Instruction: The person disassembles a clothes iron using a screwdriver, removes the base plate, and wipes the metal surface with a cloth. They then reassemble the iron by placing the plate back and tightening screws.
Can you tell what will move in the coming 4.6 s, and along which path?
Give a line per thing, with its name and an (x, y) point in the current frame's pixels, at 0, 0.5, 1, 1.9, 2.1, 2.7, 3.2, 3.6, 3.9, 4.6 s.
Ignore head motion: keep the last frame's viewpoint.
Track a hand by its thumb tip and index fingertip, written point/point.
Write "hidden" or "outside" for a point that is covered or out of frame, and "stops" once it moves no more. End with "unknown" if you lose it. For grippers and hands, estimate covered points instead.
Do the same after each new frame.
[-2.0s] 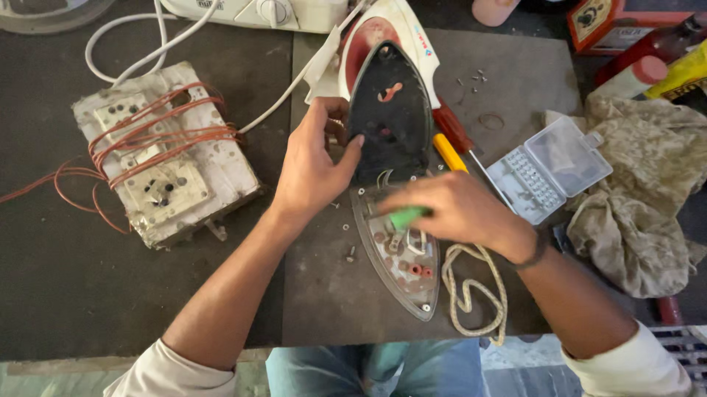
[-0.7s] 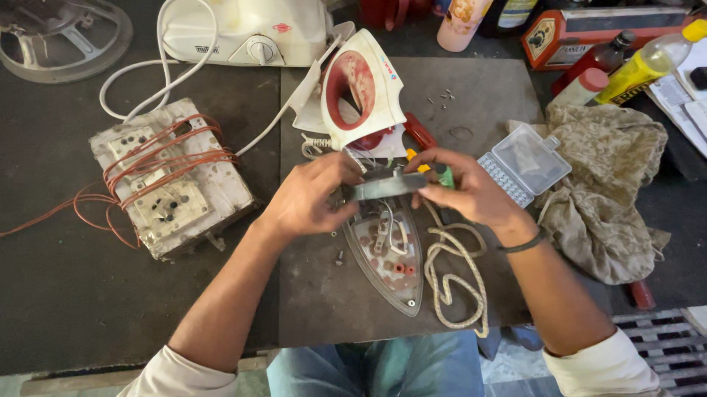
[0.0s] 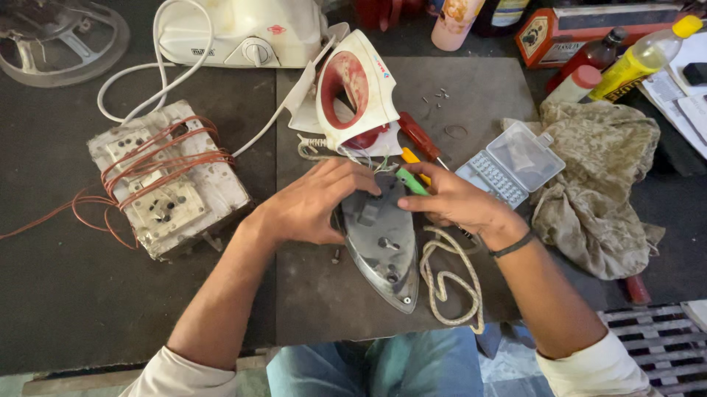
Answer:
green-handled screwdriver: (416, 186) (415, 192) (419, 191) (426, 172) (448, 137) (427, 125) (436, 136) stops
left hand: (347, 240)/(375, 190) (338, 242)/(357, 153) (346, 232)/(358, 164) (346, 227)/(355, 173) (347, 227)/(355, 175) (345, 228)/(354, 174) (338, 226)/(355, 171) (336, 222)/(359, 170) (326, 191)/(357, 169) (355, 172)/(380, 164)
right hand: (402, 203)/(397, 175) (404, 209)/(395, 175) (402, 206)/(396, 174) (414, 185)/(414, 177) (441, 153)/(443, 154) (423, 133)/(439, 112) (347, 272)/(394, 180) (358, 260)/(388, 184) (358, 262)/(386, 192) (359, 267)/(387, 200)

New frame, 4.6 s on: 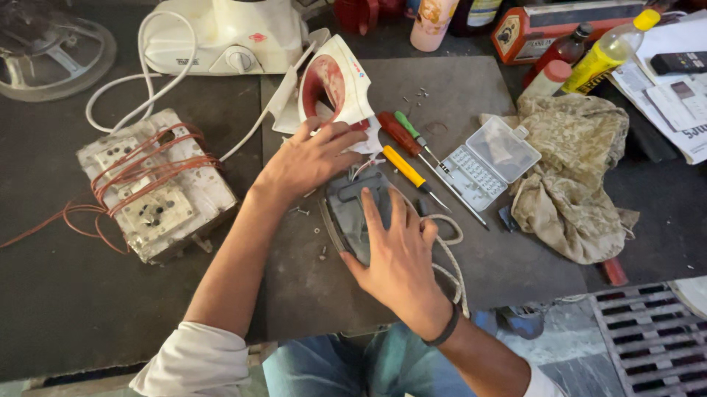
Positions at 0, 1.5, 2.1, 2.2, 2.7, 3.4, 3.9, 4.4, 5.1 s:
dark grey iron cover plate: (356, 221) (355, 222) (354, 218) (354, 218) (370, 226) stops
beige patterned cloth: (571, 176) (571, 176) (571, 176) (571, 176) (567, 159) (563, 147) (548, 155) (548, 161) (515, 165)
left hand: (338, 165)/(362, 157) (332, 188)/(337, 175) (341, 199)/(344, 169) (350, 223)/(358, 175) (350, 232)/(360, 185) (350, 236)/(361, 183) (354, 228)/(361, 182) (358, 228)/(365, 184) (356, 236)/(365, 179)
right hand: (345, 255)/(367, 188) (340, 253)/(365, 189) (339, 242)/(366, 186) (338, 240)/(366, 185) (516, 189)/(536, 159) (549, 156)/(566, 150) (487, 155)/(500, 145) (483, 152)/(493, 142) (452, 151)/(460, 142)

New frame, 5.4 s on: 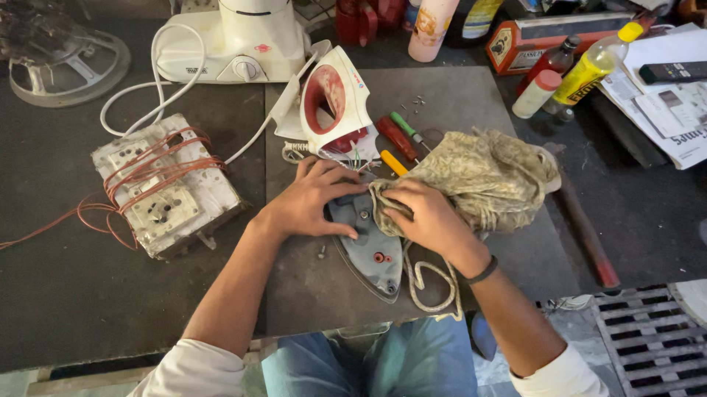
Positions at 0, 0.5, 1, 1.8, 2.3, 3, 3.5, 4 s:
dark grey iron cover plate: (370, 235) (368, 236) (362, 233) (366, 237) (366, 235) (366, 236) (369, 273) (363, 267)
beige patterned cloth: (481, 180) (471, 176) (459, 176) (458, 177) (495, 109) (432, 161) (419, 168) (416, 169)
left hand: (353, 242)/(364, 190) (348, 250)/(363, 189) (347, 249)/(363, 189) (344, 252)/(362, 190) (345, 250)/(361, 189) (341, 250)/(358, 189) (329, 234)/(344, 196) (324, 226)/(348, 194)
right hand: (383, 212)/(383, 192) (393, 230)/(377, 219) (408, 248)/(388, 243) (423, 205)/(416, 198) (587, 2)/outside (408, 155)/(403, 138) (342, 229)/(339, 222) (349, 238)/(338, 227)

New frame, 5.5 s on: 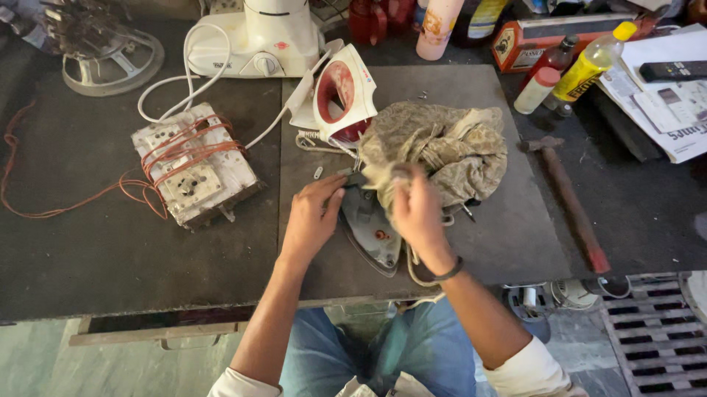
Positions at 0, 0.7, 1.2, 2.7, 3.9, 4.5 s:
dark grey iron cover plate: (369, 218) (369, 218) (369, 218) (363, 213) (349, 201) (347, 202)
left hand: (341, 193)/(343, 179) (331, 191)/(332, 173) (342, 205)/(337, 181) (349, 208)/(341, 188) stops
right hand: (397, 181)/(398, 167) (393, 211)/(383, 194) (395, 204)/(383, 191) (414, 247)/(394, 235) (387, 244)/(363, 237) (387, 245)/(361, 238)

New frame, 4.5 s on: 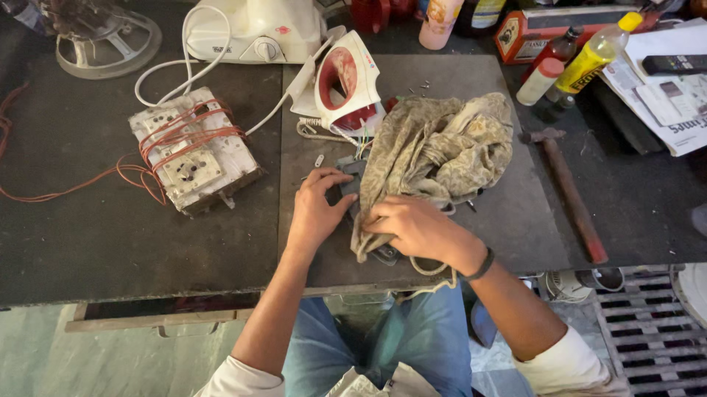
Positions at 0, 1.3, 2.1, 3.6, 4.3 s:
dark grey iron cover plate: (351, 192) (358, 201) (354, 198) (364, 209) (357, 202)
left hand: (353, 199)/(348, 178) (345, 191)/(348, 179) (350, 195)/(348, 178) (362, 207)/(348, 180) (366, 215)/(347, 179)
right hand: (391, 235)/(366, 228) (405, 246)/(377, 238) (395, 243)/(371, 232) (419, 238)/(389, 220) (412, 250)/(389, 241)

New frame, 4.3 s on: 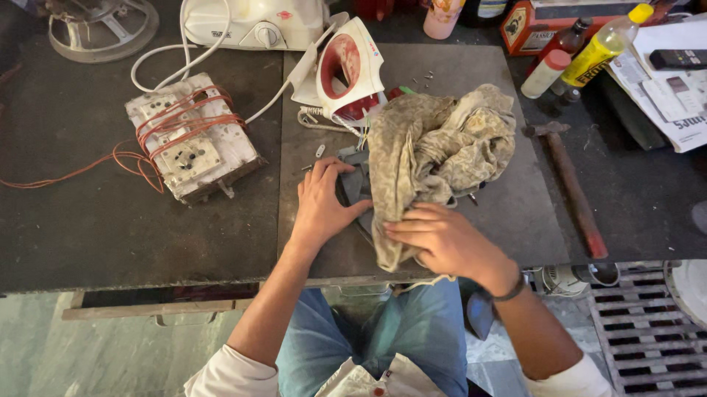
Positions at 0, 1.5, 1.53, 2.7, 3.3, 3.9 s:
dark grey iron cover plate: (359, 193) (375, 205) (374, 205) stops
beige patterned cloth: (437, 146) (442, 135) (442, 135) (447, 132) stops
right hand: (414, 244)/(391, 234) (392, 188)/(389, 175) (396, 192)/(390, 180) (371, 162)/(354, 160) (371, 152)/(352, 147) (367, 139)/(345, 148)

